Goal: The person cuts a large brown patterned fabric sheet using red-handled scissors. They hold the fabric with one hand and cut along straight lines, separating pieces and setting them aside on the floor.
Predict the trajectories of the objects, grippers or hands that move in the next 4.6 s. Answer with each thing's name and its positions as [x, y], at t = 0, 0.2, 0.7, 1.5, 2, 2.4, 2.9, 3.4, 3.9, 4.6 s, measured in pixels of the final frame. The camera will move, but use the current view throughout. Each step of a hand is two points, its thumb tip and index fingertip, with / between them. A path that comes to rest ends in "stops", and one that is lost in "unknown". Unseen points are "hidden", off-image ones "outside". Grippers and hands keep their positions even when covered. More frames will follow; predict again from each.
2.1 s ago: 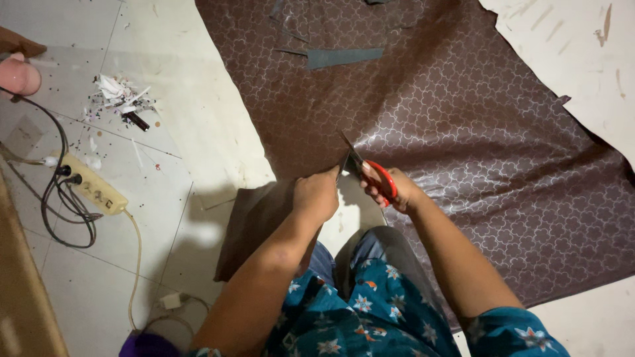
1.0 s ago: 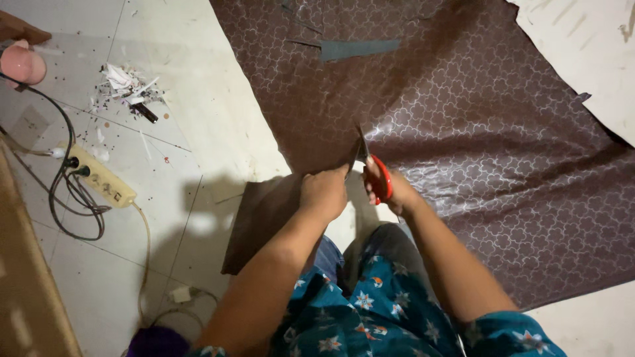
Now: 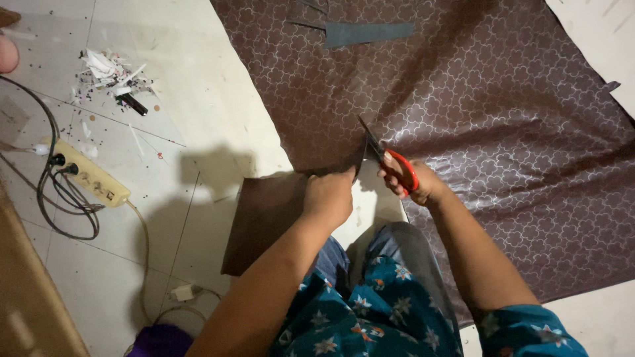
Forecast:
red-handled scissors: [388, 160] [386, 161] [378, 149] [378, 149] [373, 135] [371, 137] [370, 136] [368, 122] [366, 123] [367, 117]
left hand: [344, 193]/[354, 169] [344, 192]/[350, 170] [346, 193]/[349, 168] [340, 193]/[342, 168] [337, 196]/[338, 171] [337, 196]/[337, 172] [331, 197]/[330, 174] [330, 201]/[328, 180] [329, 202]/[327, 181] [327, 220]/[328, 197]
right hand: [387, 155]/[383, 175] [385, 156]/[380, 175] [381, 139]/[368, 165] [375, 145]/[374, 165] [370, 132]/[368, 154] [367, 135]/[368, 155] [364, 132]/[368, 155] [365, 118]/[361, 139] [361, 120]/[363, 142] [371, 104]/[357, 132]

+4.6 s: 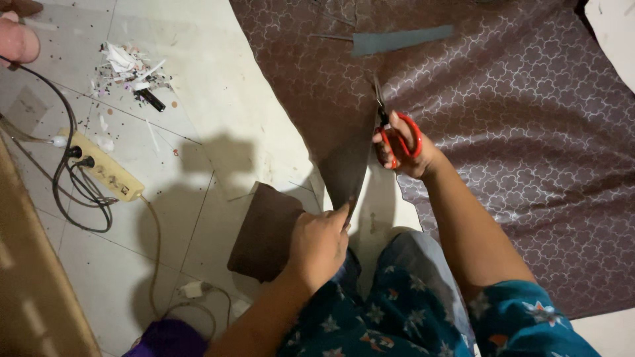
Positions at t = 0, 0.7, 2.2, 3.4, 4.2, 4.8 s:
red-handled scissors: [390, 125] [533, 248] [537, 314] [450, 253] [496, 275] [368, 221]
large brown patterned fabric sheet: [461, 124] [468, 141] [498, 145] [516, 217] [522, 177] [480, 149]
left hand: [346, 229]/[348, 206] [336, 207]/[328, 188] [358, 198]/[356, 182] [444, 326]/[405, 315] [275, 76]/[270, 68] [266, 99]/[238, 86]
right hand: [395, 113]/[378, 140] [519, 245]/[526, 249] [530, 298]/[526, 304] [454, 255]/[455, 243] [477, 293]/[476, 270] [364, 227]/[366, 216]

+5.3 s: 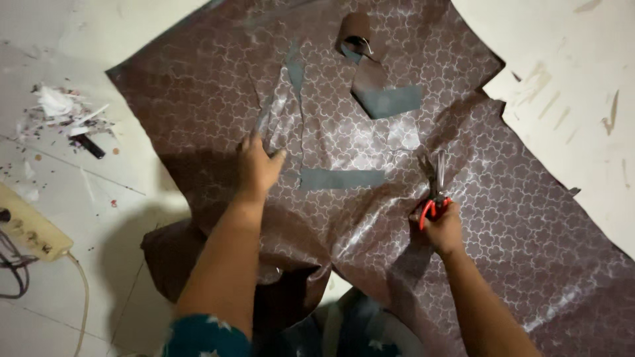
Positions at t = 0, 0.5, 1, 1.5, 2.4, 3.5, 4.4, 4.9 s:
red-handled scissors: [436, 197] [434, 203] [434, 200] [367, 226] [360, 171] [360, 303] [387, 299] [380, 342]
large brown patterned fabric sheet: [402, 198] [402, 198] [402, 198] [402, 198] [402, 198] [402, 198] [401, 209] [396, 239]
stack of cut brown fabric pieces: [322, 134] [339, 131] [338, 169] [318, 245] [322, 257] [191, 287] outside outside
left hand: [284, 149]/[254, 126] [318, 117]/[274, 106] [317, 173]/[314, 148] [305, 250]/[305, 236] [302, 273]/[302, 256] [153, 308]/[135, 285] [309, 288]/[306, 267] [305, 341]/[310, 300]
right hand: [414, 211]/[434, 199] [412, 222]/[438, 213] [422, 209]/[430, 202] [362, 237]/[379, 222] [355, 182]/[368, 172] [345, 320]/[346, 311] [379, 309]/[382, 303] [382, 335]/outside

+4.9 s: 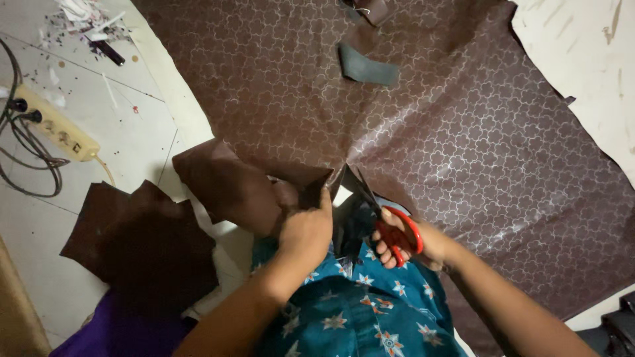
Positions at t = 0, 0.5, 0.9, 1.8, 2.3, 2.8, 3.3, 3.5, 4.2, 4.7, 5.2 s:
red-handled scissors: [385, 220] [368, 193] [369, 191] [366, 193] [353, 176] [360, 174] [358, 169] [359, 170] [354, 163] [352, 163] [349, 146]
large brown patterned fabric sheet: [402, 134] [397, 128] [395, 128] [395, 129] [393, 126] [395, 124] [396, 122] [395, 125] [397, 123] [396, 122] [396, 113]
left hand: [318, 220]/[323, 188] [318, 224]/[323, 193] [319, 226]/[324, 195] [318, 230]/[323, 196] [312, 233]/[319, 200] [312, 233]/[319, 200] [343, 187]/[326, 139] [330, 170]/[325, 158] [327, 171]/[326, 163] [324, 167]/[324, 165] [320, 167]/[322, 161]
right hand: [387, 210]/[378, 238] [365, 186]/[363, 206] [366, 184]/[361, 205] [364, 191]/[373, 216] [355, 170]/[346, 189] [357, 168]/[354, 187] [356, 164]/[353, 186] [357, 164]/[354, 185] [352, 155]/[347, 176] [349, 157]/[344, 180] [345, 142]/[344, 161]

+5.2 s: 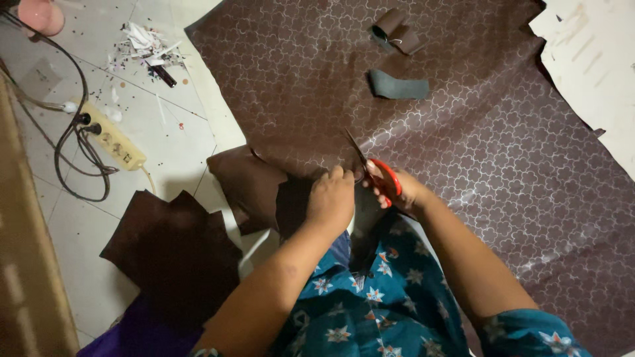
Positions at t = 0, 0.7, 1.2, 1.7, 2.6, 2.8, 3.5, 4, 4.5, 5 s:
red-handled scissors: [374, 170] [369, 168] [362, 157] [361, 159] [356, 147] [356, 148] [399, 191] [410, 82] [395, 41] [400, 51]
large brown patterned fabric sheet: [422, 141] [421, 142] [421, 140] [422, 142] [419, 139] [419, 139] [412, 129] [430, 108] [389, 94] [393, 91]
left hand: [346, 188]/[348, 182] [336, 190]/[340, 183] [332, 194]/[337, 186] [328, 196]/[335, 184] [318, 198]/[324, 180] [318, 199]/[325, 183] [256, 101]/[231, 106] outside [237, 31]/[204, 39] [272, 85]/[256, 70]
right hand: [370, 165]/[369, 183] [366, 168]/[369, 183] [355, 155]/[356, 170] [355, 158]/[364, 179] [352, 145]/[360, 161] [351, 146]/[359, 163] [398, 197]/[406, 181] [404, 93]/[423, 65] [387, 50]/[408, 23] [394, 63]/[412, 35]

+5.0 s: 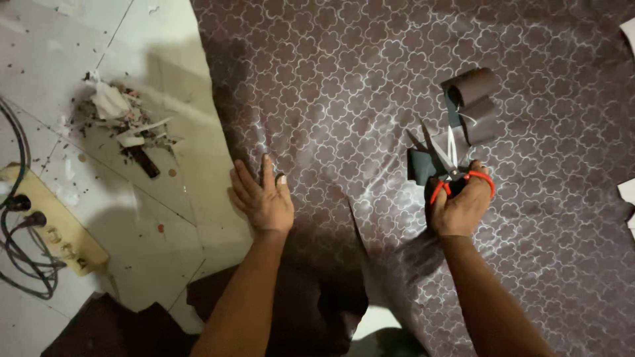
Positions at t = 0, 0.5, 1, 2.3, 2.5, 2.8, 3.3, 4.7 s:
red-handled scissors: [455, 175] [451, 173] [389, 240] [375, 236] [372, 231] [367, 223] [366, 220] [365, 216]
large brown patterned fabric sheet: [427, 203] [427, 203] [427, 203] [436, 216] [436, 215] [433, 212] [432, 219] [432, 219]
left hand: [284, 179]/[267, 156] [364, 242]/[318, 188] [351, 240]/[325, 194] [332, 263]/[327, 246] [332, 260]/[326, 241] [332, 260]/[326, 240] [347, 247]/[330, 221] [338, 216]/[309, 172]
right hand: [443, 184]/[477, 163] [436, 189]/[454, 175] [390, 243]/[380, 247] [375, 236]/[367, 250] [374, 228]/[361, 241] [369, 223]/[355, 235] [364, 222]/[362, 234] [360, 219]/[360, 229]

